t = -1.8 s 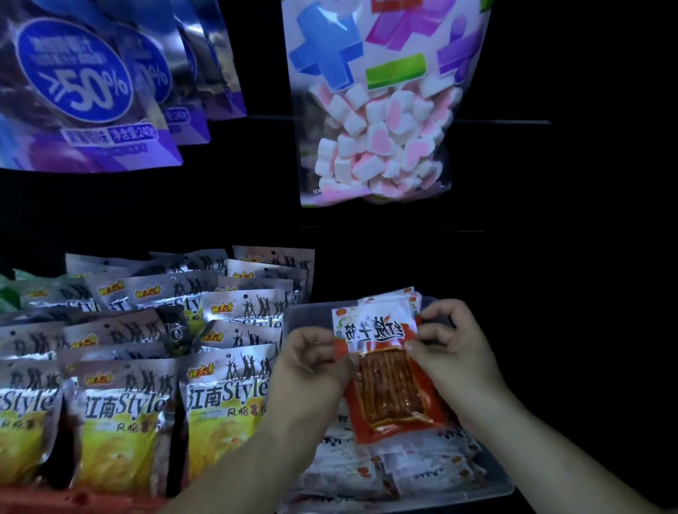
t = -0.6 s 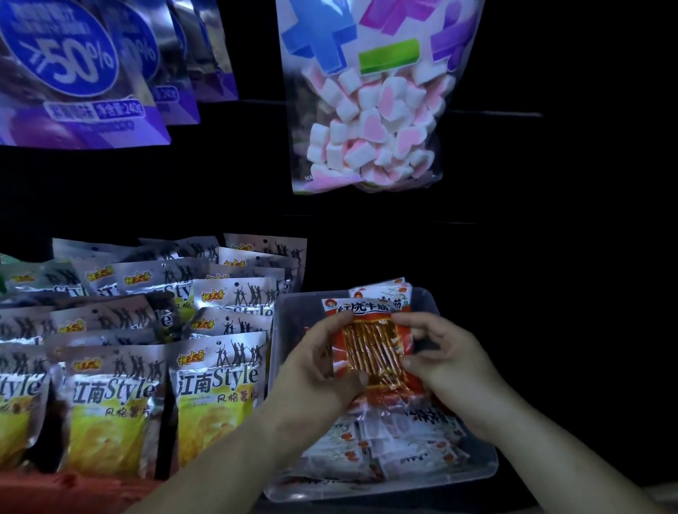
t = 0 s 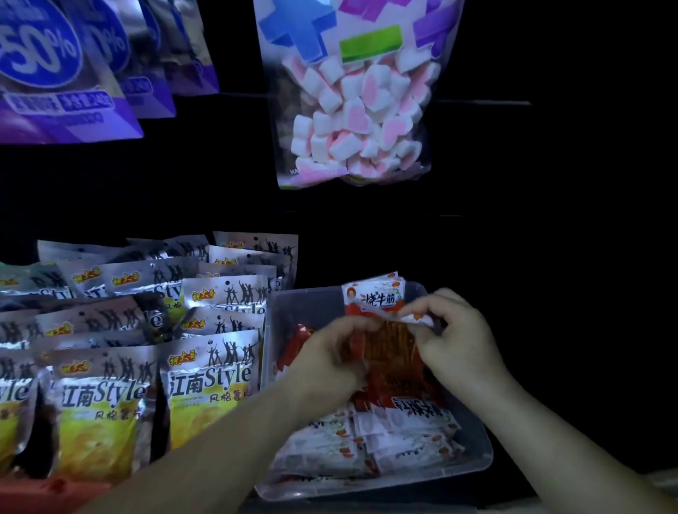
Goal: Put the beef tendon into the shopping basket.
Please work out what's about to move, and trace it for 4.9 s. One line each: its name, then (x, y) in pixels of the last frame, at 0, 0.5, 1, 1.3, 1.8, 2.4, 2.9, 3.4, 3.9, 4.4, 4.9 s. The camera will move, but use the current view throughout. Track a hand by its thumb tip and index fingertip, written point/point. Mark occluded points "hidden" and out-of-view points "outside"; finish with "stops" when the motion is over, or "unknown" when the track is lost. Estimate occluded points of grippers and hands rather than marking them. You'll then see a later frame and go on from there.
red and white beef tendon packet: (390, 350) (402, 387) stops
red and white beef tendon packet: (375, 301) (375, 301) (375, 301) (375, 301) (364, 306) (383, 294) (383, 314) (434, 323) (423, 320) (393, 349) (401, 302)
red and white beef tendon packet: hidden hidden hidden hidden hidden hidden hidden (351, 336) (367, 299) (360, 286) (360, 286)
left hand: (364, 364)/(382, 334) (363, 379)/(384, 375) (354, 354)/(368, 357) (345, 346)/(352, 346) (344, 318)/(352, 312) (365, 294)/(372, 296) (370, 325)/(369, 317) (352, 340)/(349, 330) (362, 312)/(356, 294) (363, 338)/(352, 293) (395, 314)/(404, 282)
right hand: (413, 322)/(400, 308) (416, 333)/(403, 321) (411, 325)/(404, 312) (381, 315)/(373, 318) (399, 302)/(395, 290) (405, 313)/(422, 283) (394, 323)/(397, 313) (442, 320)/(460, 301) (427, 320)/(437, 306) (407, 324)/(417, 282) (424, 318)/(433, 261)

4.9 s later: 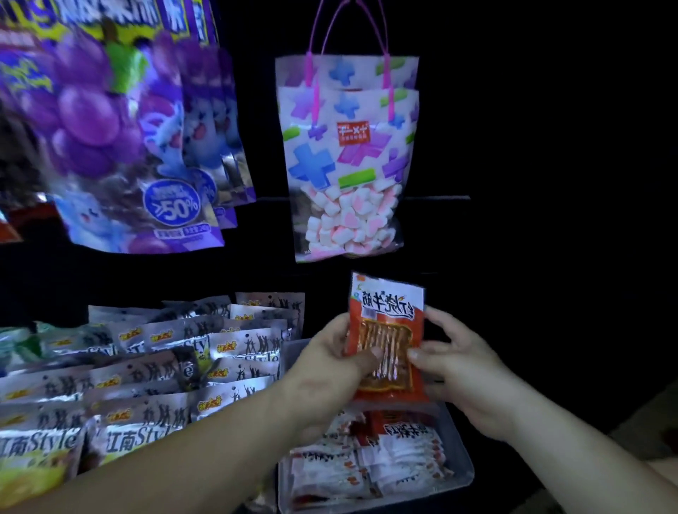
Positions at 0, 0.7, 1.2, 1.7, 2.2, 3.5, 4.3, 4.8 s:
red and white beef tendon packet: (385, 341) (393, 366) (384, 378) (391, 399) (398, 418) stops
red and white beef tendon packet: (358, 332) (358, 332) (358, 332) (359, 332) (360, 331) (384, 361) (370, 370) (376, 403)
left hand: (383, 351)/(388, 328) (378, 389)/(392, 363) (352, 371)/(359, 365) unknown
right hand: (404, 354)/(408, 312) (395, 339)/(415, 297) (390, 359)/(385, 364) unknown

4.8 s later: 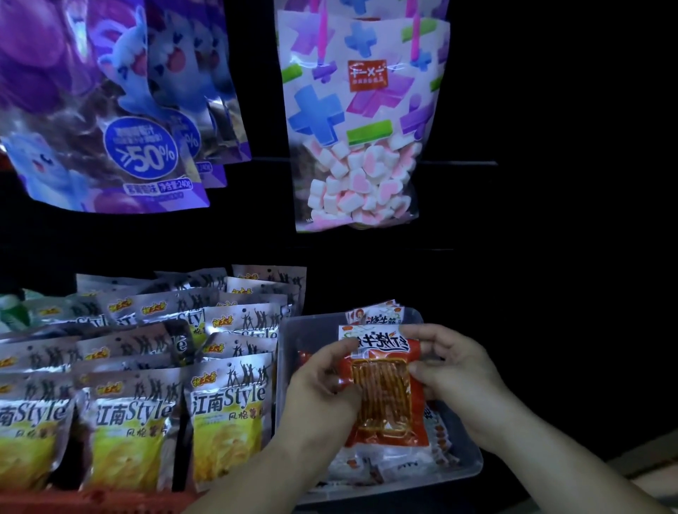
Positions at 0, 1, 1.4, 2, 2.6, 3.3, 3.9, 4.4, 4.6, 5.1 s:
red and white beef tendon packet: (381, 389) (376, 361) (385, 377) (398, 397) stops
red and white beef tendon packet: (379, 316) (379, 316) (379, 316) (379, 316) (375, 310) (411, 344) (457, 367) (450, 324) (431, 327) (409, 359)
left hand: (355, 384)/(360, 342) (341, 361)/(353, 355) unknown
right hand: (408, 365)/(398, 329) (390, 349)/(378, 350) unknown

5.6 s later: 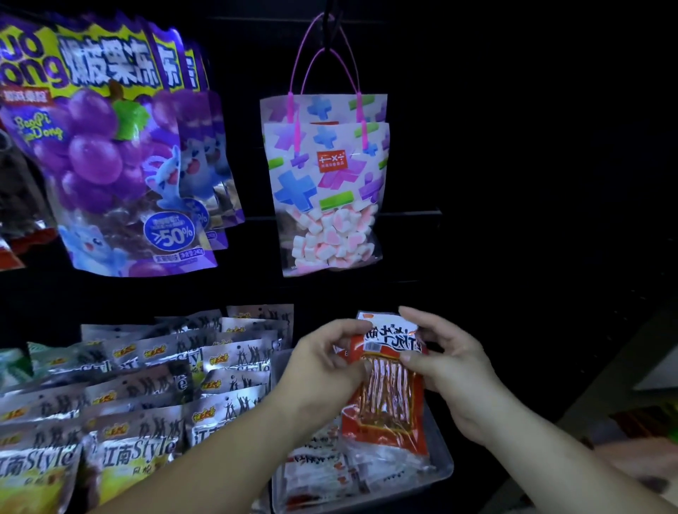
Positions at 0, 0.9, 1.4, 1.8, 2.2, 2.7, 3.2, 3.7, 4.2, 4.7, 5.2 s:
red and white beef tendon packet: (387, 384) (384, 352) (406, 381) (378, 376) (379, 400) (382, 401) (382, 401) (382, 401) (382, 401) (382, 401) hidden
red and white beef tendon packet: hidden hidden hidden (356, 340) (356, 340) (359, 342) (357, 326) (358, 356) (361, 367) (390, 322) (381, 350)
left hand: (370, 363)/(375, 330) (367, 390)/(377, 356) (384, 385)/(386, 378) (342, 368)/(359, 357) (324, 378)/(336, 372) (345, 350)/(343, 336) (346, 312)/(348, 317) (349, 350)/(349, 325) (341, 350)/(345, 341) (368, 358)/(350, 333) (370, 385)/(362, 341)
right hand: (395, 359)/(399, 312) (410, 352)/(412, 324) (419, 361)/(415, 313) (390, 355)/(388, 355) (384, 392)/(383, 388) (391, 357)/(392, 347) (383, 351)/(392, 330) (370, 345)/(386, 304) (393, 382)/(384, 362) (422, 346)/(407, 319) (395, 385)/(383, 336)

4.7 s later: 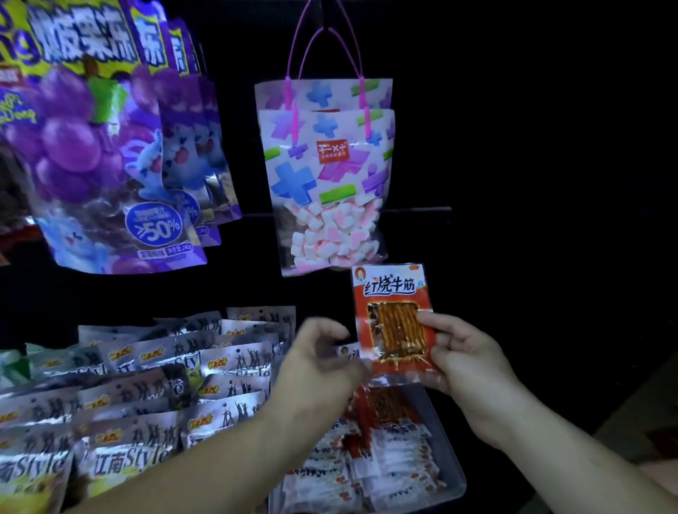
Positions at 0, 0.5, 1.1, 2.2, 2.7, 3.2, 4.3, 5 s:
red and white beef tendon packet: (395, 324) (383, 356) (369, 348) (371, 372) (354, 379) (357, 378) hidden hidden
red and white beef tendon packet: hidden hidden hidden hidden hidden (360, 358) (370, 385) (371, 408)
left hand: (371, 365)/(352, 336) (373, 395)/(365, 345) (389, 397)/(405, 403) (371, 383)/(360, 347) (348, 382)/(357, 375) (326, 368)/(337, 358) (353, 343)/(351, 331) (341, 368)/(346, 355)
right hand: (431, 352)/(415, 322) (402, 394)/(388, 341) (387, 346)/(380, 322) (389, 384)/(383, 333) (372, 373)/(376, 339) (372, 377)/(379, 385) (373, 355)/(382, 324) (384, 411)/(379, 374)

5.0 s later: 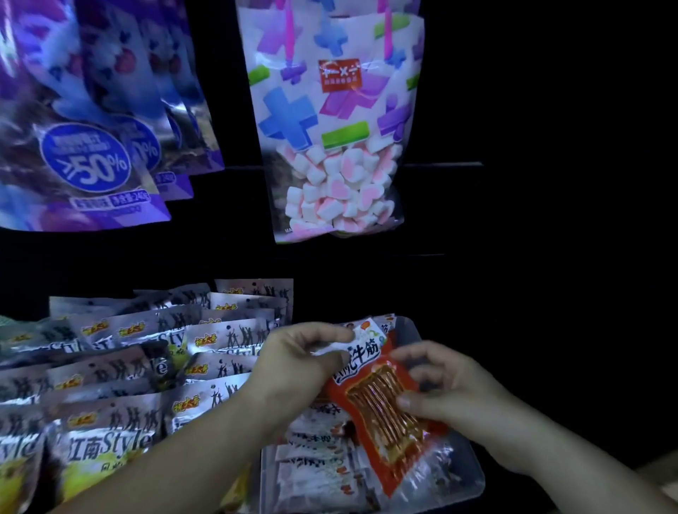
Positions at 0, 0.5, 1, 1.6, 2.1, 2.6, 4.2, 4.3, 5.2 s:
red and white beef tendon packet: (381, 403) (392, 350) (370, 378) (404, 448) (368, 376) (356, 399) (381, 375) (381, 375) hidden
red and white beef tendon packet: hidden hidden (381, 345) (381, 345) (381, 345) (381, 345) hidden (373, 318) (381, 395)
left hand: (345, 353)/(351, 338) (380, 396)/(376, 349) (353, 406)/(360, 366) (372, 409)/(372, 380) (365, 426)/(363, 381) (376, 375)/(363, 372) unknown
right hand: (395, 404)/(390, 360) (414, 401)/(404, 336) (414, 385)/(402, 339) (388, 383)/(386, 326) (390, 415)/(379, 342) (383, 422)/(352, 361) (391, 340)/(381, 346) (394, 332)/(391, 319) (391, 369)/(398, 347)

